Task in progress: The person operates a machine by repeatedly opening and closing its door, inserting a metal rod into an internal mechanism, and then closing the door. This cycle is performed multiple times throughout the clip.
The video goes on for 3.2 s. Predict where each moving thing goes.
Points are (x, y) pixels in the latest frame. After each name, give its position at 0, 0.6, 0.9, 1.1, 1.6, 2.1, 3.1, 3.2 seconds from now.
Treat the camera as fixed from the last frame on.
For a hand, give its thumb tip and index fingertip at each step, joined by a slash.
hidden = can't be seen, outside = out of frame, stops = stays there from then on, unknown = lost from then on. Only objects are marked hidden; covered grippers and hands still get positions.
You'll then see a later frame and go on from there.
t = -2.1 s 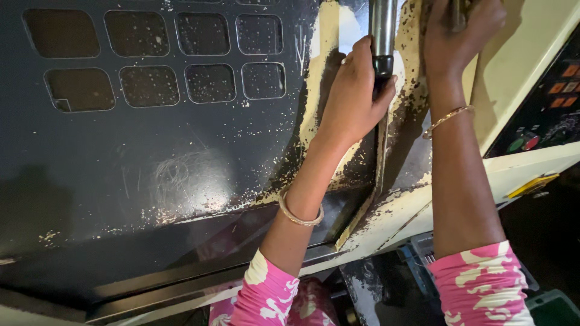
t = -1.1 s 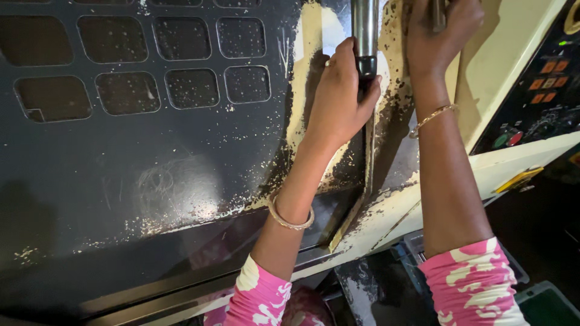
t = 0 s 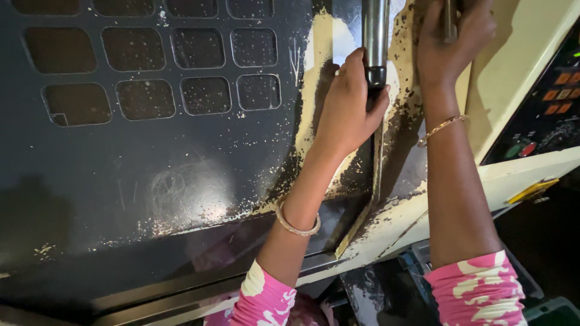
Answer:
short metal rod: (449, 20) (451, 22) (449, 22) (450, 21) (451, 18) (454, 23) (462, 20) (463, 22)
left hand: (386, 88)/(364, 52) (386, 86)/(365, 51) (386, 87)/(363, 50) (386, 86)/(363, 49) (387, 90)/(367, 55) (390, 89)/(369, 50) (379, 93)/(358, 56) (373, 94)/(349, 54)
right hand: (439, 6)/outside (439, 8)/(457, 4) (433, 2)/(455, 10) (438, 4)/(459, 5) (441, 8)/outside (440, 2)/outside (454, 13)/outside (457, 14)/outside

